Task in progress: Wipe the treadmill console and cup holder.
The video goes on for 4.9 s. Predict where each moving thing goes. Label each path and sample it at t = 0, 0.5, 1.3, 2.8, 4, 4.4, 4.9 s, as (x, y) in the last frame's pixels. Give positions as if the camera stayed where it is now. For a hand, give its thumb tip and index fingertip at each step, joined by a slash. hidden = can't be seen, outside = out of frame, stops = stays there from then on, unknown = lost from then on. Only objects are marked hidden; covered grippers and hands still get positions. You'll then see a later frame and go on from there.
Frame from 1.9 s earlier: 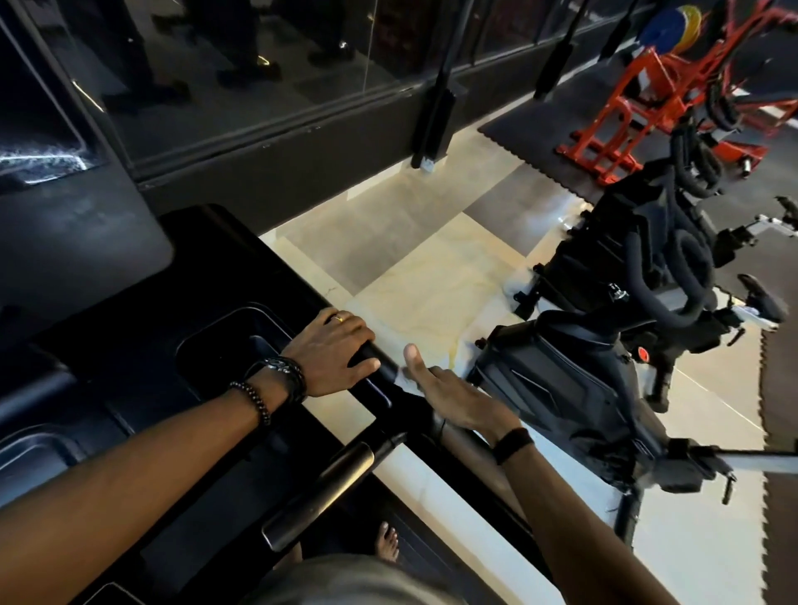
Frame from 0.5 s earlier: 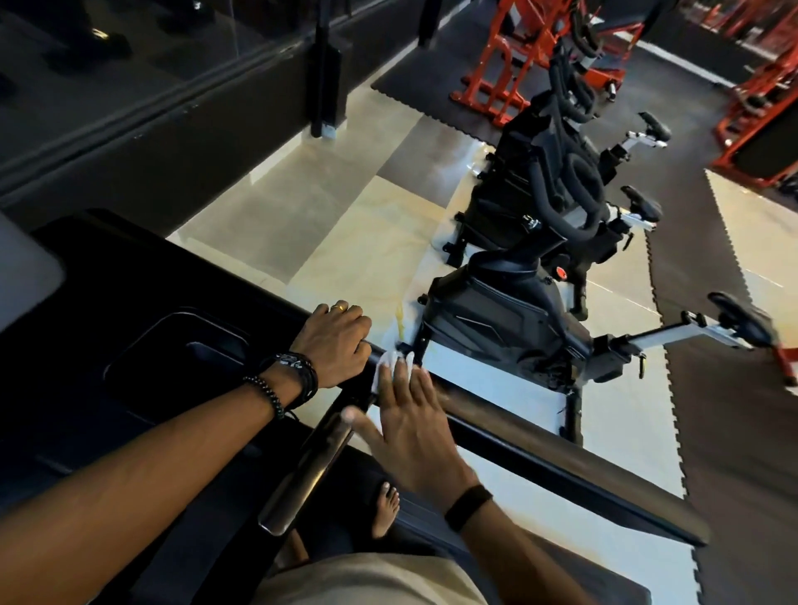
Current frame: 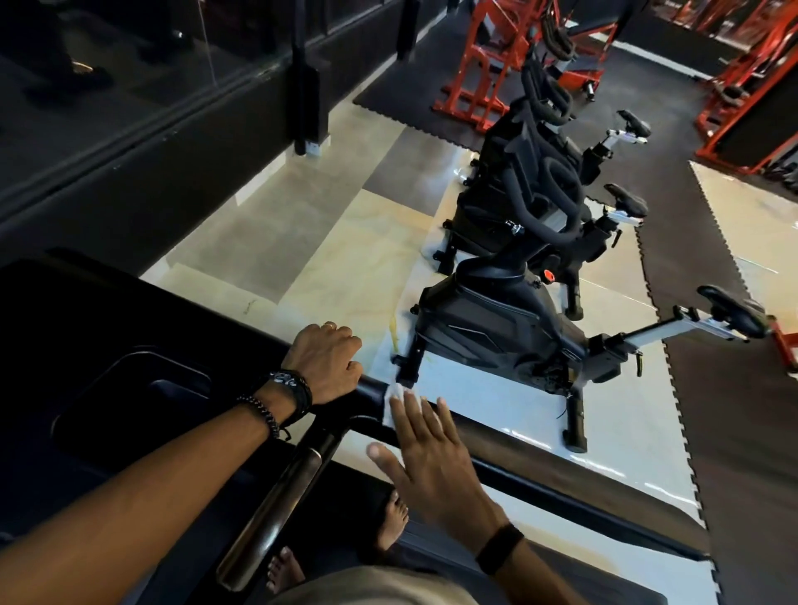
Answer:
white cleaning wipe: (395, 402) (421, 398) (409, 402) hidden (429, 392) (445, 406) (431, 399)
left hand: (354, 356)/(347, 356) (365, 363)/(360, 367) (366, 367)/(357, 373) (361, 367)/(358, 368) (364, 366)/(361, 368) (389, 381)/(382, 387) (395, 381)/(386, 385)
right hand: (371, 446)/(397, 396) (397, 410)/(416, 392) (406, 440)/(413, 392) (377, 349)/(384, 402) (433, 376)/(416, 395) (442, 430)/(439, 391) (410, 429)/(422, 390)

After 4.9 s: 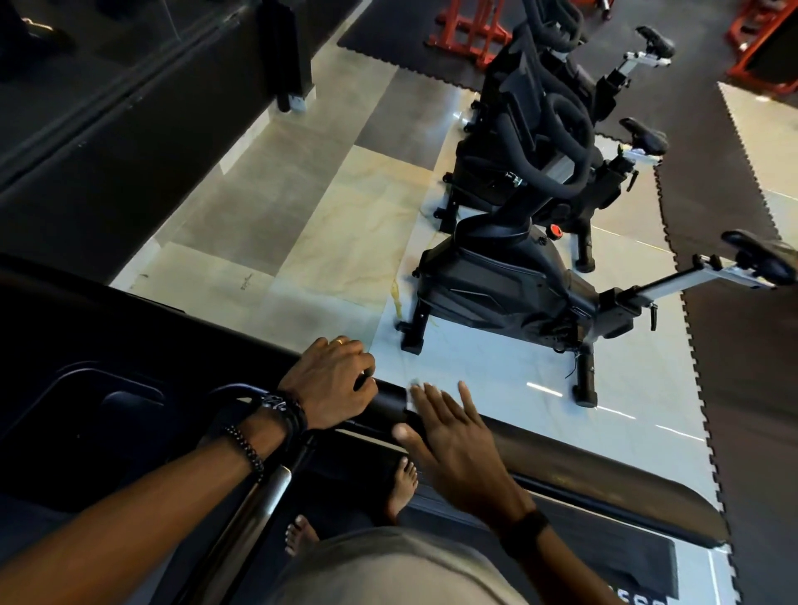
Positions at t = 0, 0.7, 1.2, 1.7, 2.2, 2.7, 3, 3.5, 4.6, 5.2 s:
white cleaning wipe: (413, 397) (445, 419) (446, 404) (425, 394) (406, 385) (434, 394) (434, 395) (432, 397) (446, 414) (446, 416)
left hand: (374, 377)/(367, 378) (375, 376)/(368, 378) (375, 374)/(371, 375) (376, 372)/(372, 366) (377, 371)/(373, 366) (376, 373)/(371, 370) (376, 371)/(371, 370) (379, 375)/(367, 383) (390, 381)/(380, 385) (395, 375)/(386, 380)
right hand: (386, 436)/(405, 384) (432, 465)/(444, 409) (433, 400)/(439, 414) (417, 361)/(420, 402) (419, 352)/(410, 389) (438, 357)/(433, 389) (416, 354)/(423, 401) (438, 368)/(433, 400) (426, 455)/(442, 392) (432, 462)/(430, 410)

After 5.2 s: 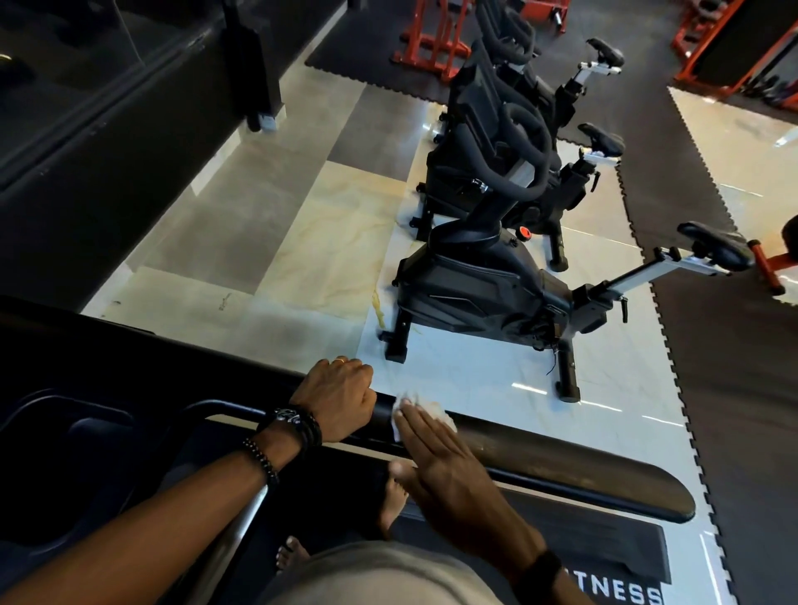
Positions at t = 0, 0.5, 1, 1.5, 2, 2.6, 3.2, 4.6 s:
white cleaning wipe: (419, 415) (447, 425) (448, 416) (429, 424) (448, 434) (460, 417) (420, 398) (502, 430)
left hand: (369, 381)/(361, 387) (374, 378)/(369, 383) (376, 381)/(377, 386) (379, 384)/(379, 386) (386, 386)/(380, 392) (390, 385)/(386, 390) (389, 384)/(384, 391) (415, 403)/(405, 406)
right hand: (405, 461)/(404, 412) (423, 465)/(424, 409) (422, 440)/(426, 395) (391, 471)/(406, 417) (427, 483)/(435, 429) (450, 424)/(444, 421) (435, 375)/(425, 413) (522, 419)/(488, 428)

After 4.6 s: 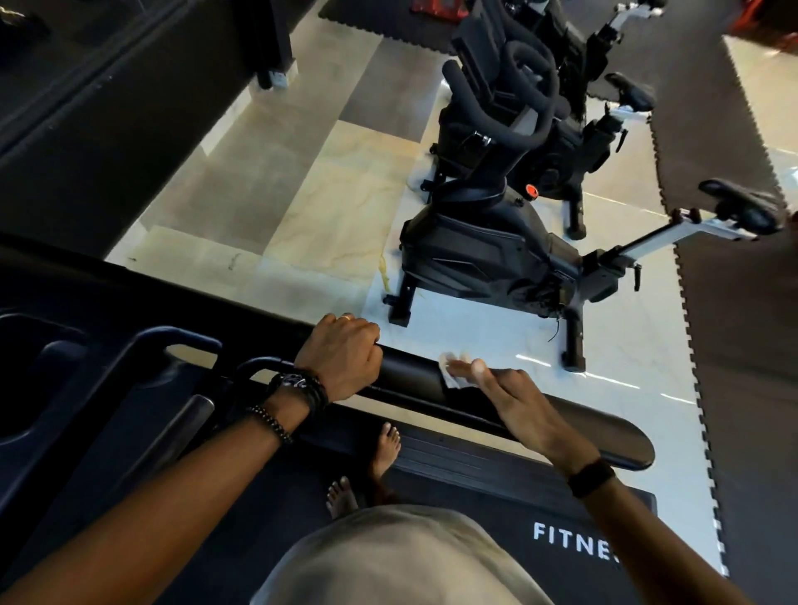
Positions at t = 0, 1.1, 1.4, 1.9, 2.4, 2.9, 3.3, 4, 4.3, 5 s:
white cleaning wipe: (454, 369) (451, 379) (492, 386) (481, 385) (496, 388) hidden hidden (488, 372) (481, 371) (523, 386)
left hand: (372, 342)/(367, 347) (409, 352)/(394, 361) (433, 359)/(418, 367) (436, 361)/(419, 370) (434, 358)/(421, 368) (434, 360)/(423, 365) (439, 359)/(425, 370) (442, 360)/(426, 368) (441, 360)/(424, 369) (441, 357)/(430, 365)
right hand: (470, 356)/(444, 369) (433, 415)/(428, 381) (486, 407)/(469, 385) (475, 421)/(457, 384) (500, 398)/(490, 399) (487, 354)/(525, 392) (478, 341)/(479, 374) (497, 338)/(485, 376) (482, 333)/(474, 373) (485, 399)/(489, 389)

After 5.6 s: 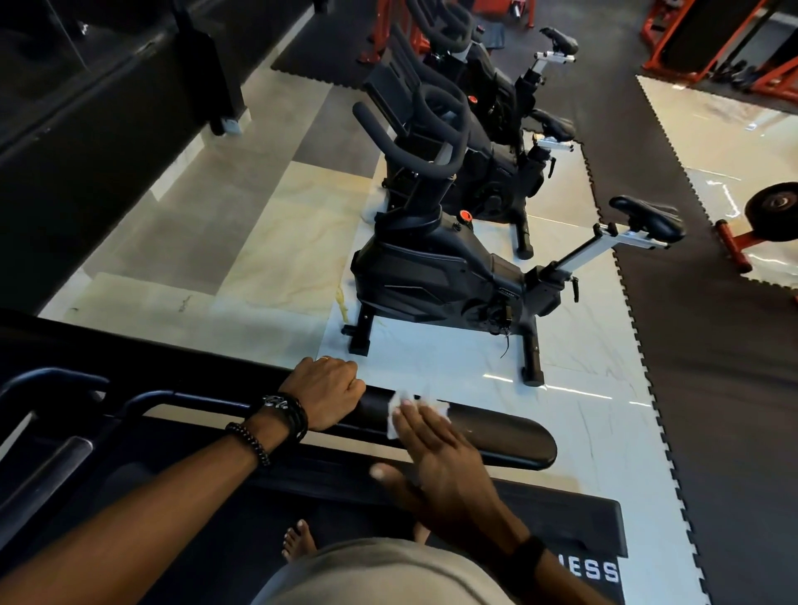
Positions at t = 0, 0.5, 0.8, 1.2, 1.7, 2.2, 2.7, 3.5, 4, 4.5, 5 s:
white cleaning wipe: (413, 410) (467, 419) (454, 426) (469, 425) (484, 407) (459, 401) (433, 394) (462, 402) (521, 430) (533, 422) (524, 439)
left hand: (354, 374)/(343, 387) (380, 381)/(364, 396) (397, 387)/(378, 401) (398, 387)/(381, 402) (397, 386)/(383, 400) stops
right hand: (391, 453)/(414, 418) (440, 449)/(450, 422) (442, 464)/(446, 430) (454, 459)/(457, 427) (468, 419)/(469, 417) (438, 381)/(471, 421) (435, 370)/(437, 406) (469, 385)/(478, 428) (507, 447)/(502, 425) (513, 414)/(506, 422) (478, 453)/(512, 430)

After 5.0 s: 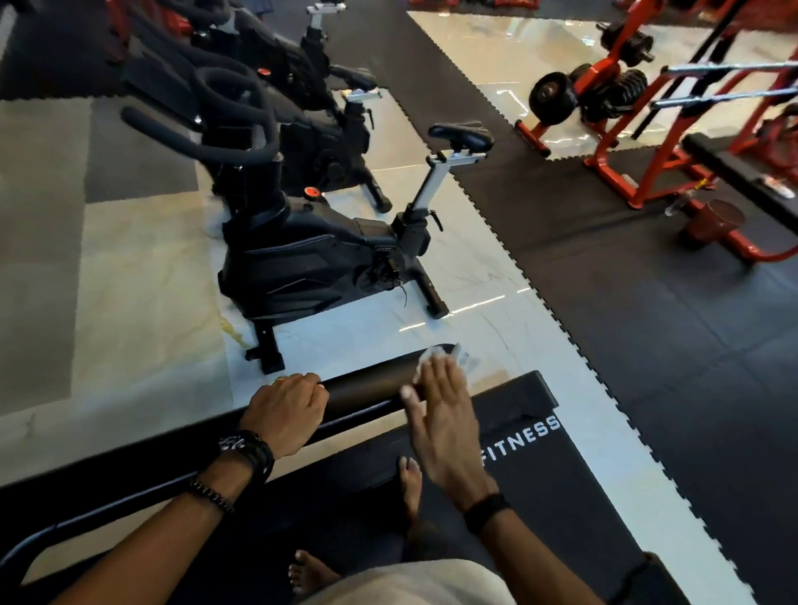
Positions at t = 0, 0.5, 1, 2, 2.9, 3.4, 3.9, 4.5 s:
white cleaning wipe: (439, 362) (468, 365) (465, 375) (464, 390) (417, 410) (437, 400) (375, 428) hidden
left hand: (311, 383)/(314, 396) (403, 385)/(397, 359) (454, 372)/(453, 344) (441, 366)/(444, 347) (413, 387)/(431, 357) (396, 393)/(419, 371) (388, 401)/(411, 379) (374, 397)/(401, 380)
right hand: (408, 395)/(428, 360) (448, 384)/(479, 361) (488, 372)/(451, 350) (453, 386)/(450, 383) (410, 392)/(405, 378) (424, 392)/(417, 383) (373, 411)/(376, 406) (395, 404)/(386, 388)

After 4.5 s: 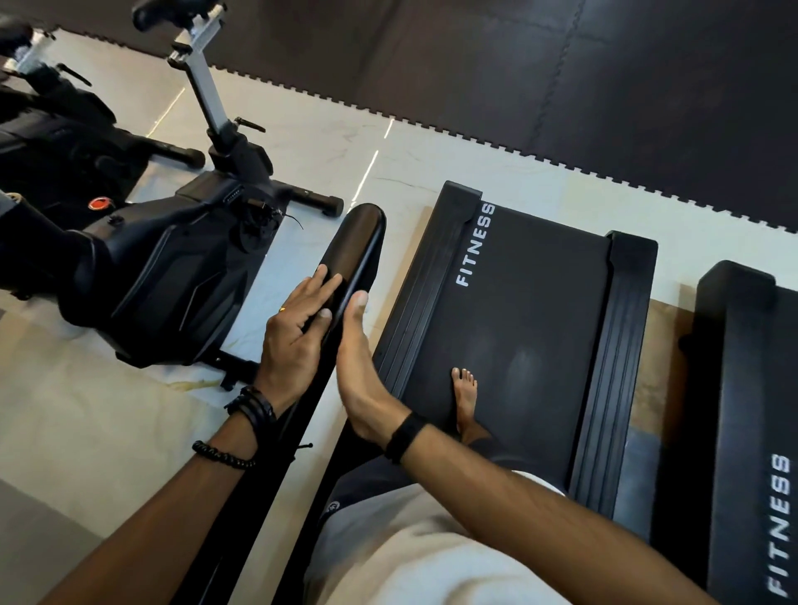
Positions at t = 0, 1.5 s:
left hand: (329, 312)/(337, 277) (285, 304)/(248, 301)
right hand: (343, 297)/(332, 296) (372, 338)/(304, 329)

